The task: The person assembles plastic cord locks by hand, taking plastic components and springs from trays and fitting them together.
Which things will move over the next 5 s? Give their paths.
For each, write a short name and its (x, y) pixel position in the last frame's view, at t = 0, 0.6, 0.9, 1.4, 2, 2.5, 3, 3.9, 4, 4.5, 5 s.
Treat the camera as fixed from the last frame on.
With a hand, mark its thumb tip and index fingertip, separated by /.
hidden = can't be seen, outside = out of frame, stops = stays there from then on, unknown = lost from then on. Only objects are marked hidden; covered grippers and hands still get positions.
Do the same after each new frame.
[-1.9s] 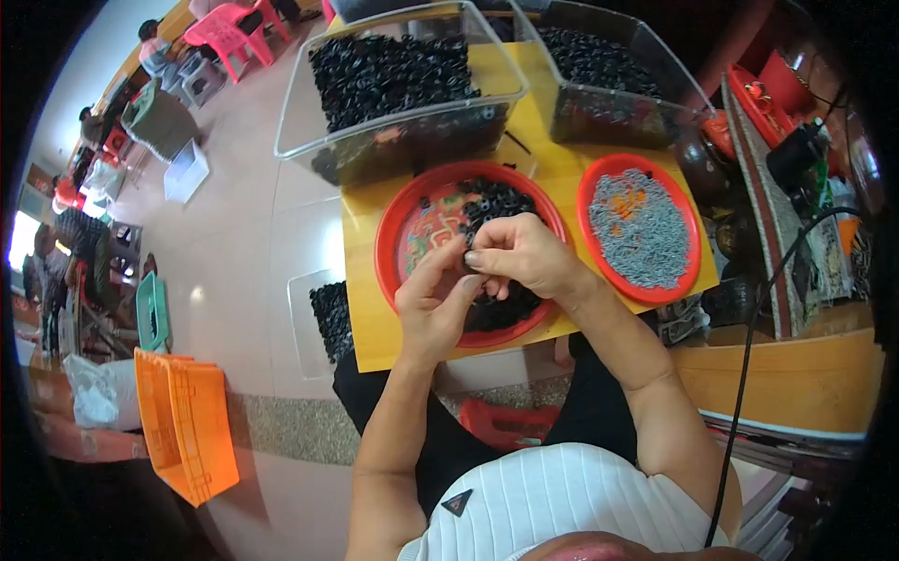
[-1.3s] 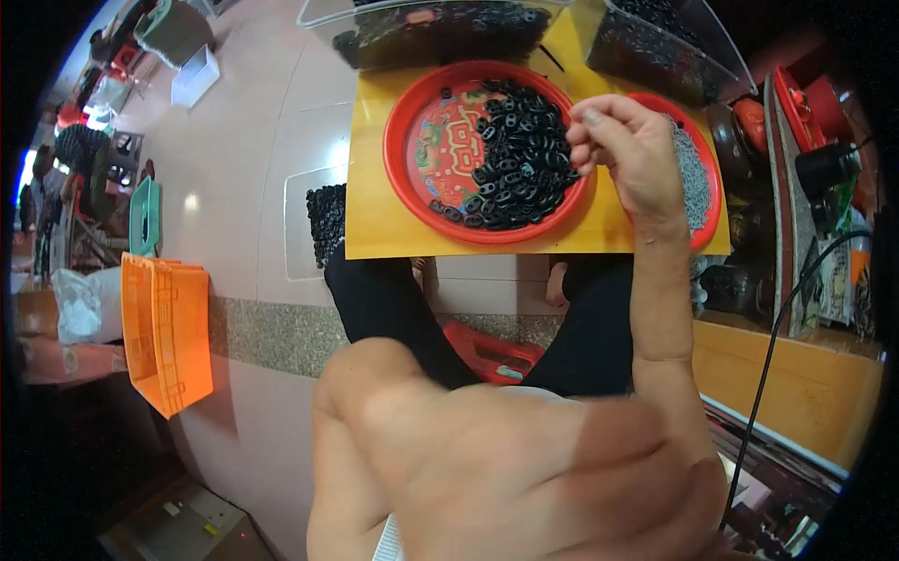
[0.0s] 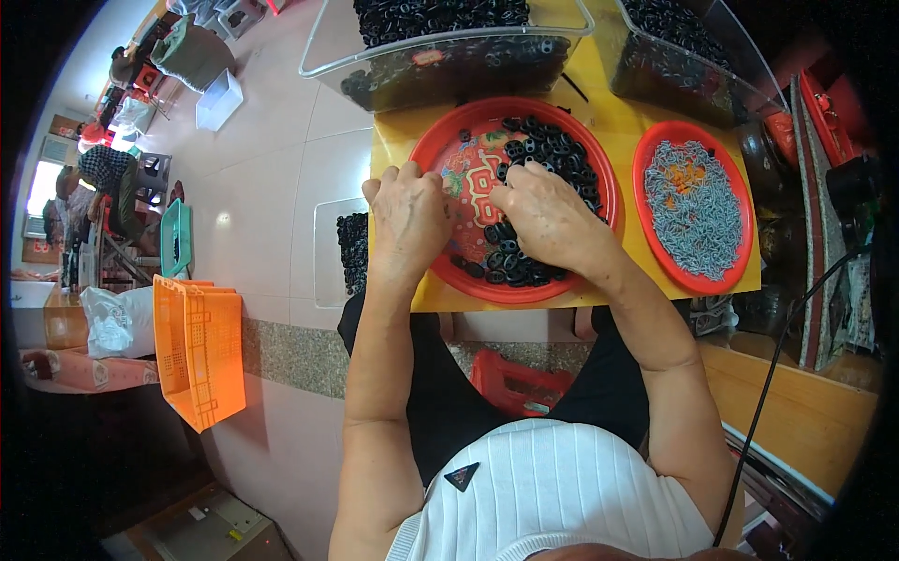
small black cord lock plunger: hidden (506, 182) (505, 183) (513, 169) (513, 169) (493, 168) (486, 170) (501, 172) (502, 171) (503, 174) (508, 175)
small metal spring: hidden hidden hidden hidden hidden (489, 169) (459, 158) (492, 168) (490, 168) (495, 170) hidden
left hand: (443, 201)/(434, 190) (447, 185)/(444, 171) (438, 161)/(437, 143) (429, 171)/(440, 153) (453, 162)/(458, 149) (488, 173)/(487, 168) (461, 165)/(460, 169) (482, 170)/(484, 164) (478, 168)/(482, 163) (485, 170)/(490, 168) (495, 177)/(498, 174)
right hand: (519, 211)/(515, 205) (521, 183)/(519, 175) (518, 184)/(515, 174) (526, 168)/(514, 161) (529, 170)/(513, 161) (496, 171)/(494, 185) (499, 173)/(498, 169) (509, 180)/(509, 173) (510, 177)/(509, 171) (515, 178)/(508, 168) (516, 182)/(514, 177)

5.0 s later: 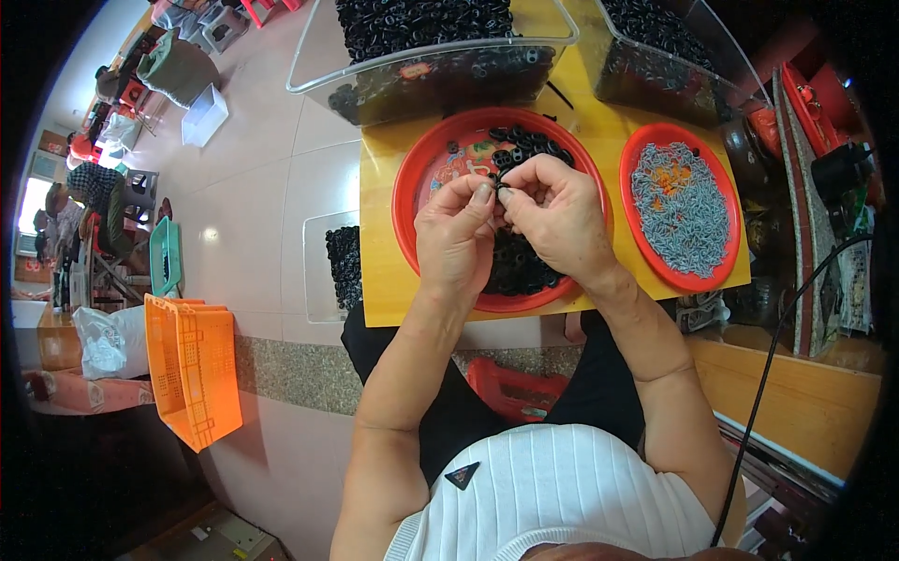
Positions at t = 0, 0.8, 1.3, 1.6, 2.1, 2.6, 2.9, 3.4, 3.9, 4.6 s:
small black cord lock plunger: (499, 185) (523, 171) (511, 183) (500, 187) (500, 187) (508, 180) (501, 184) (507, 189) (506, 192) (507, 197)
black oval cord lock housing: hidden (482, 241) (489, 216) (486, 202) (479, 195) (489, 195) (485, 195) (480, 199) (483, 198) (493, 202)
left hand: (486, 187)/(489, 184) (477, 255)/(485, 229) (490, 220)/(490, 208) (489, 213)/(484, 185) (485, 203)/(478, 178) (482, 204)/(476, 187) (490, 207)/(485, 179) (482, 210)/(481, 177) (481, 208)/(483, 178) (494, 215)/(492, 185)
right hand: (507, 191)/(505, 187) (530, 172)/(525, 167) (519, 183)/(509, 181) (513, 182)/(503, 182) (513, 184)/(502, 185) (521, 174)/(512, 172) (515, 181)/(505, 181) (518, 186)/(515, 183) (513, 190)/(513, 194) (516, 197)/(514, 197)

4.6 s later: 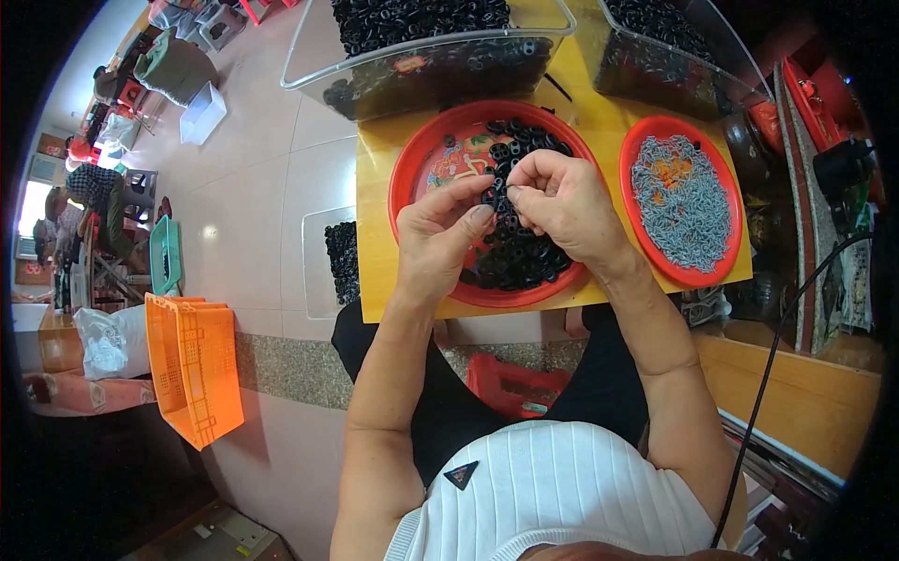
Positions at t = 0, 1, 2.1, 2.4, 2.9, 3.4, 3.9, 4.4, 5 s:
left hand: (491, 211)/(489, 180) (486, 216)/(480, 181) (418, 178)/(405, 151) (411, 184)/(405, 171) (440, 191)/(441, 188) (431, 192)/(439, 168) (407, 178)/(411, 165) (433, 205)/(429, 195) (460, 194)/(462, 187)
right hand: (513, 192)/(512, 192) (507, 196)/(499, 197) (616, 78)/(605, 90) (554, 110)/(544, 110) (504, 208)/(503, 197) (532, 173)/(526, 165) (515, 199)/(505, 191) (513, 179)/(514, 169) (468, 190)/(478, 201)

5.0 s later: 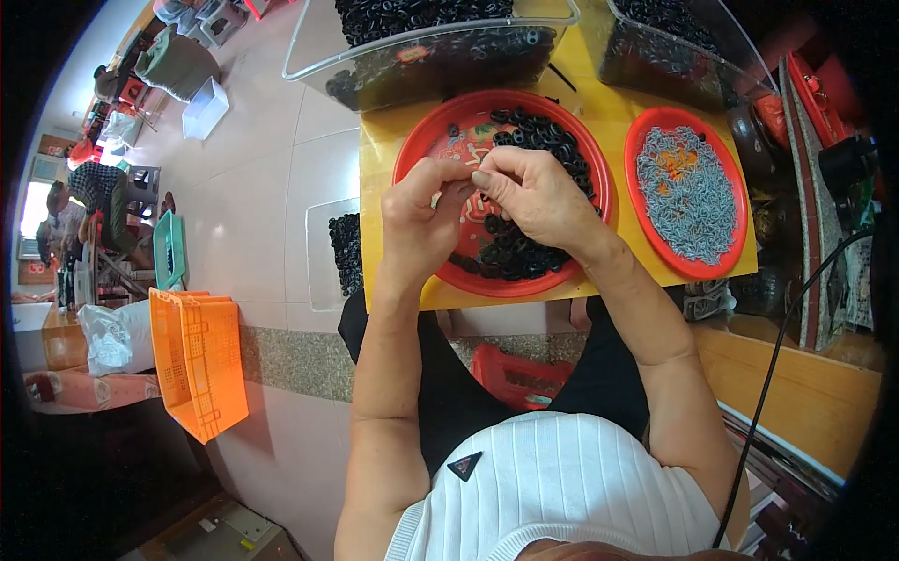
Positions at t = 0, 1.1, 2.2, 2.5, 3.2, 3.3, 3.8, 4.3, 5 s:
small black cord lock plunger: hidden (475, 171) (485, 178) (485, 174) (519, 164) (518, 165) (507, 168) (506, 169) (497, 171)
left hand: (465, 183)/(466, 176) (465, 165)/(456, 156) (474, 169)/(464, 163) (475, 165)/(470, 158) (485, 228)/(491, 207) (487, 227)/(488, 209) (493, 194)/(496, 175) (499, 208)/(492, 179) (482, 196)/(474, 178)
right hand: (473, 179)/(482, 190) (484, 170)/(477, 165) (490, 181)/(490, 185) (492, 173)/(492, 180) (526, 161)/(525, 164) (525, 163)/(524, 165) (521, 162)/(512, 163) (522, 162)/(514, 161) (505, 176)/(502, 178)

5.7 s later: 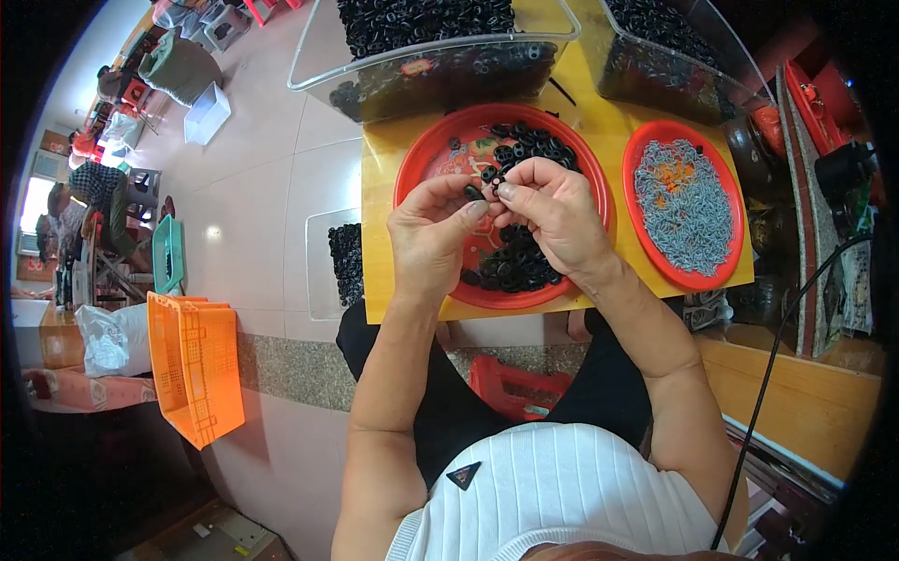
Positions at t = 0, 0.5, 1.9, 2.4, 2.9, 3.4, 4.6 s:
small black cord lock plunger: (497, 184) (504, 190) (499, 197) (505, 203) (506, 212) hidden hidden
black oval cord lock housing: (473, 194) (478, 196) (489, 199) (495, 203) (498, 212) (499, 217) hidden
left hand: (481, 204)/(470, 178) (485, 209)/(478, 180) (493, 215)/(488, 185) (495, 219)/(493, 188) (503, 225)/(498, 196) (508, 231)/(503, 202) (447, 269)/(439, 234)
right hand: (509, 184)/(503, 185) (515, 189)/(509, 180) (506, 198)/(498, 191) (513, 197)/(503, 196) (512, 207)/(503, 203) (510, 212)/(512, 212) (668, 17)/(645, 16)

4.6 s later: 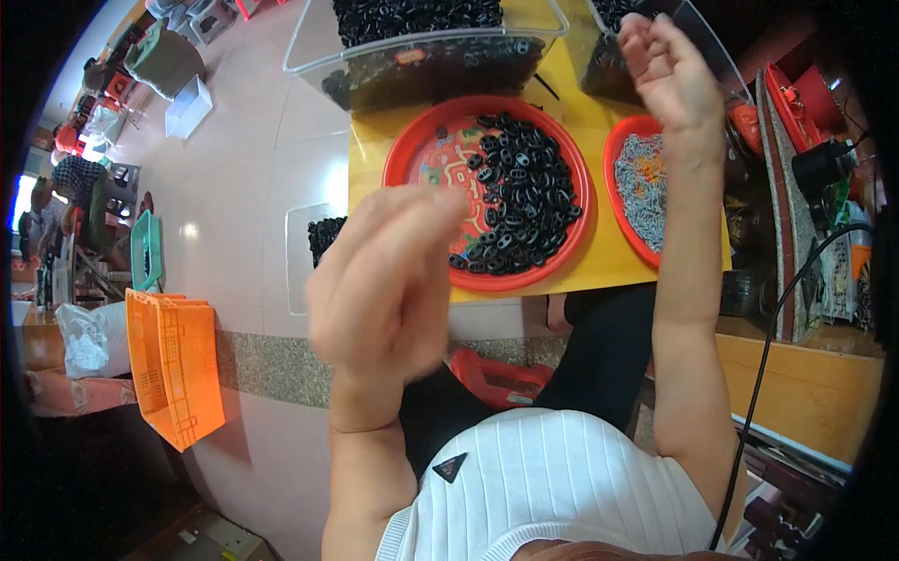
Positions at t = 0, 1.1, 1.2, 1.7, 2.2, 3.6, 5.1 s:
small black cord lock plunger: hidden hidden hidden hidden (479, 177) (488, 167) (506, 158)
left hand: (452, 234)/(451, 194) (420, 166)/(425, 149) (422, 176)/(428, 164) (432, 187)/(433, 178) (432, 154)/(437, 142) (480, 168)/(486, 170) (489, 191)/(483, 167)
right hand: (656, 21)/(635, 20) (503, 202)/(497, 198) (502, 205)/(495, 199) (493, 205)/(489, 196) (488, 179)/(488, 171) (494, 168)/(491, 169) (514, 154)/(509, 151)

